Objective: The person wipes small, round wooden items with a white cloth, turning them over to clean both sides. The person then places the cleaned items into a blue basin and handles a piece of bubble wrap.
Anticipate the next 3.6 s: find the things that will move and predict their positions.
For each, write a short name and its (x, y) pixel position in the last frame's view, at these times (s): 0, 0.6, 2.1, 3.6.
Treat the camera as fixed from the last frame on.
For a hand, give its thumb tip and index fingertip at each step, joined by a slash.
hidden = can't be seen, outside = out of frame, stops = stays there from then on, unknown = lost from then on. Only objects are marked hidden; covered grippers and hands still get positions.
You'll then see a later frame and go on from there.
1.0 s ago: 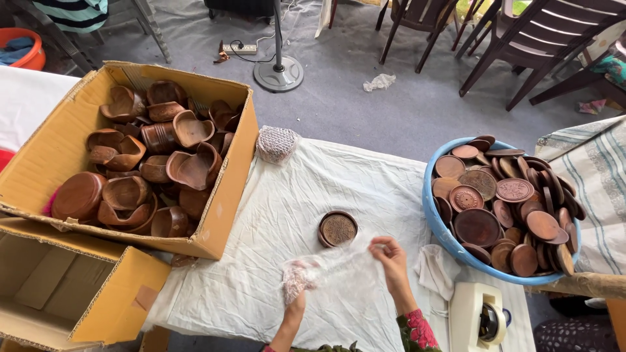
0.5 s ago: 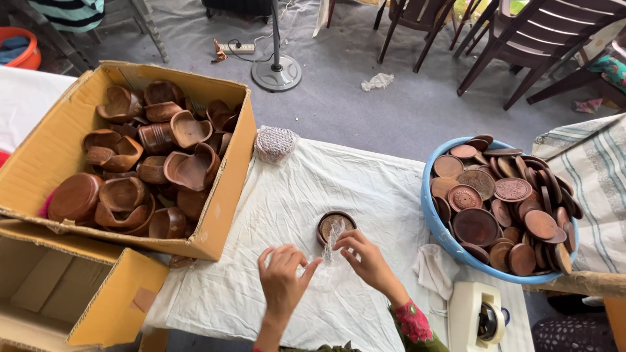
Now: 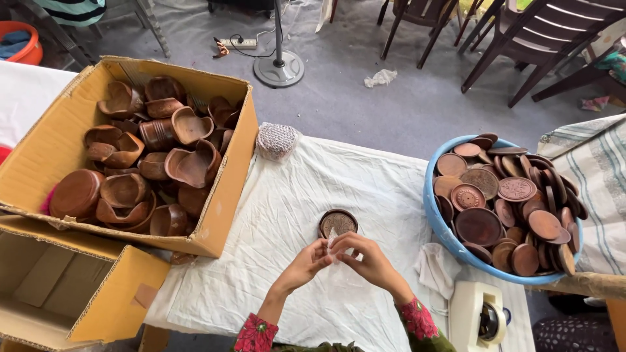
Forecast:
clear plastic wrap: (332, 256) (332, 269) (331, 261) (335, 264)
left hand: (332, 260)/(331, 242) (291, 230)/(284, 230) (275, 222)/(274, 228) (321, 260)/(316, 252)
right hand: (338, 258)/(335, 253) (366, 281)/(364, 273) (389, 282)/(381, 279) (341, 250)/(343, 245)

